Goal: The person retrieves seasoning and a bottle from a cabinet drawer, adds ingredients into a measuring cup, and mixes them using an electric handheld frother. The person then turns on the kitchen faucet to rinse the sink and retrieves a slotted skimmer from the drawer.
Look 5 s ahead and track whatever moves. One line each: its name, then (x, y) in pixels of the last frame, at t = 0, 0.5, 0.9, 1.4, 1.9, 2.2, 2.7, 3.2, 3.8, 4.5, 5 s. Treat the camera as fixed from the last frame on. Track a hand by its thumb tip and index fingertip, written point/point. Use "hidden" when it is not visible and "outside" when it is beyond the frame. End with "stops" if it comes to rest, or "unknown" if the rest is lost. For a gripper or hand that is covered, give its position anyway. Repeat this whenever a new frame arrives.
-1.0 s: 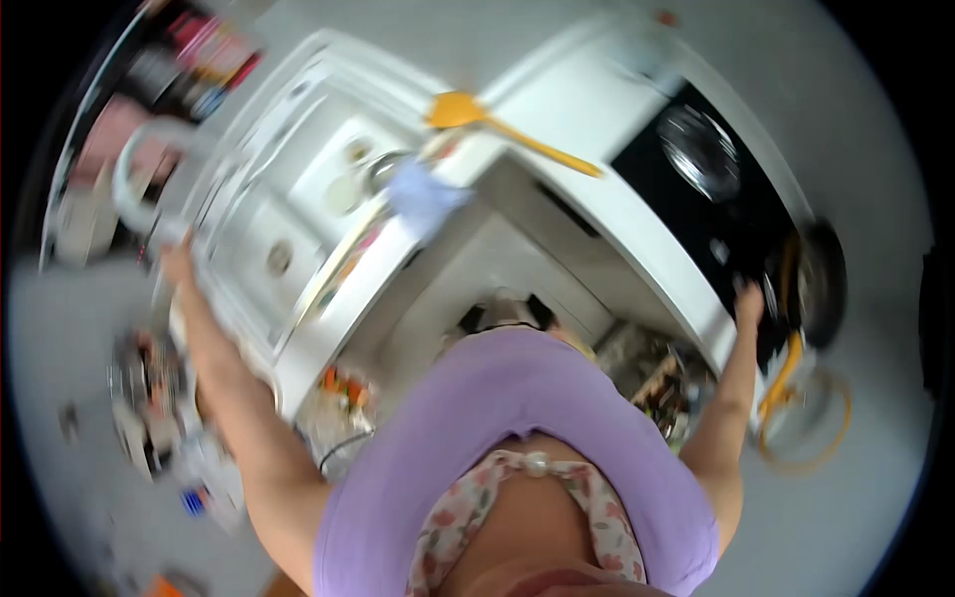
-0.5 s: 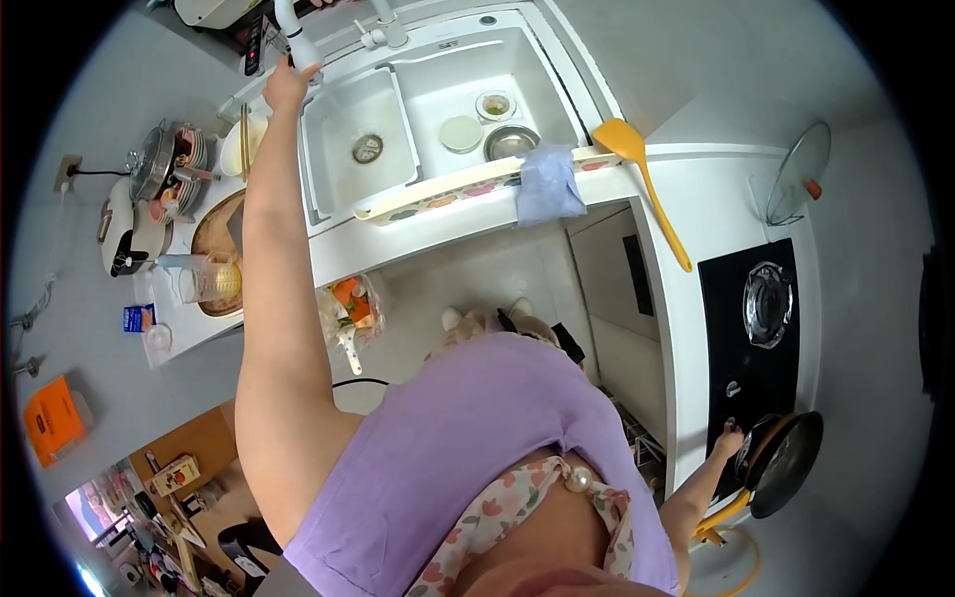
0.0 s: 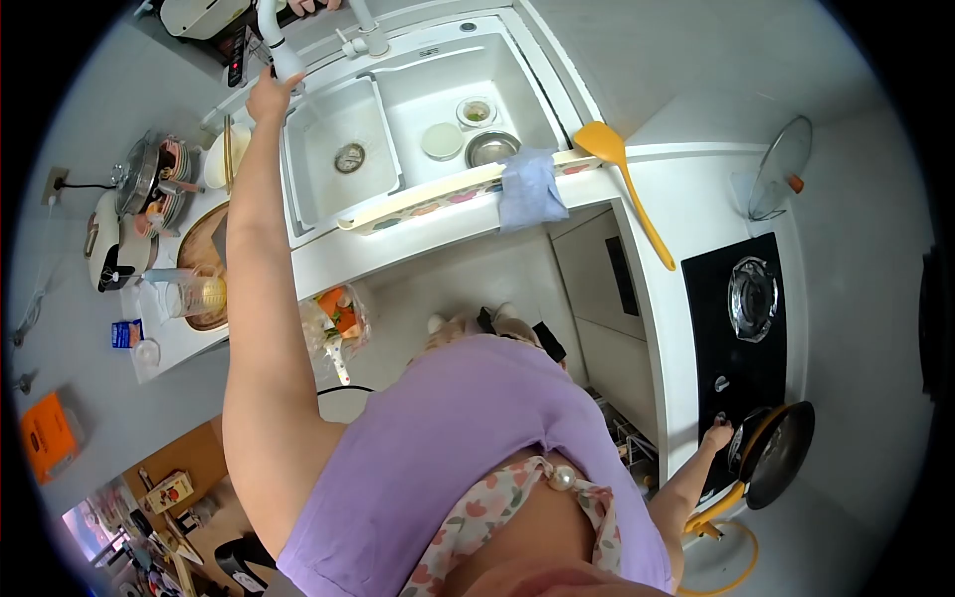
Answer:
grey cabinet door: hidden hidden hidden hidden hidden hidden hidden hidden (354, 285) (359, 334) (334, 374)
left hand: (304, 74)/(274, 67) (304, 76)/(273, 69) (300, 76)/(268, 71) (301, 66)/(271, 60) (295, 85)/(264, 74) (294, 123)/(278, 107) (341, 304)/(333, 295) (330, 306)/(321, 292) (408, 285)/(380, 264) (406, 354)/(384, 335) (372, 422)/(362, 405)
right hand: (716, 417)/(727, 420) (718, 413)/(722, 422) (727, 411)/(723, 423) (699, 412)/(704, 415) (700, 351)/(703, 349) (610, 177)/(612, 162) (351, 53)/(342, 47) (350, 49)/(343, 37) (435, 230)/(424, 216) (433, 319)/(432, 312) (371, 339)/(364, 334)

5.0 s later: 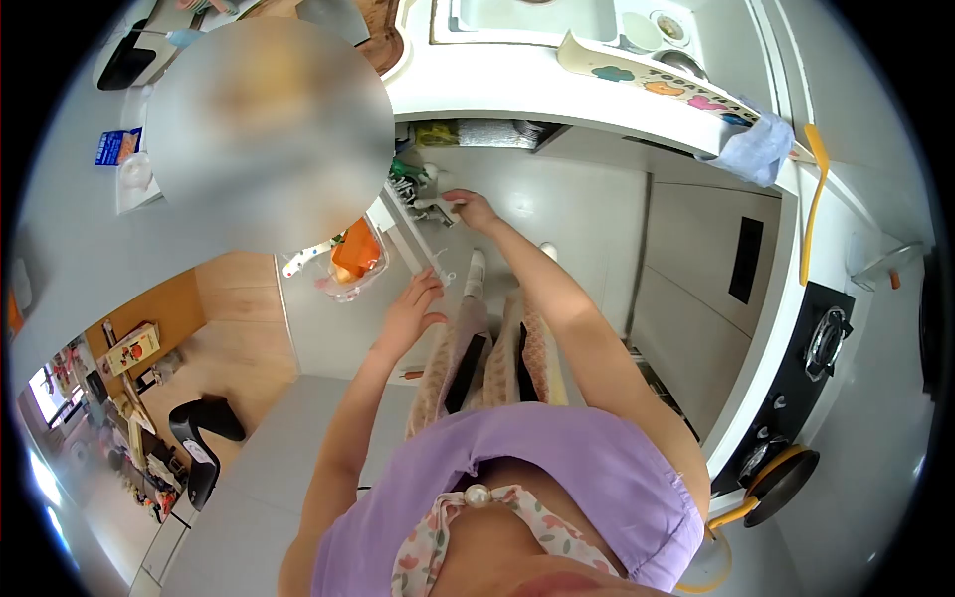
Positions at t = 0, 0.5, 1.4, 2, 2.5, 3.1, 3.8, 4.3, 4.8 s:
grey cabinet door: (410, 239) (380, 225) (392, 230) (456, 168) (468, 126) (468, 116) hidden hidden hidden
cream slotted skimmer: (431, 204) (415, 216) (482, 233) (640, 355) (685, 381) (752, 185) (518, 3) (545, 21) (554, 15)
left hand: (445, 320)/(441, 293) (410, 332)/(407, 311) (430, 325)/(427, 303) (528, 230)/(536, 183) (523, 173)/(547, 132) (551, 160)/(545, 127) (466, 63)/(480, 89) (493, 64)/(480, 86) (509, 70)/(489, 66)
right hand: (455, 207)/(445, 198) (421, 225)/(414, 208) (465, 234)/(469, 228) (630, 361)/(637, 363) (638, 414)/(655, 424) (672, 298)/(685, 295) (483, 87)/(467, 52) (556, 106)/(534, 56) (683, 248)/(701, 218)

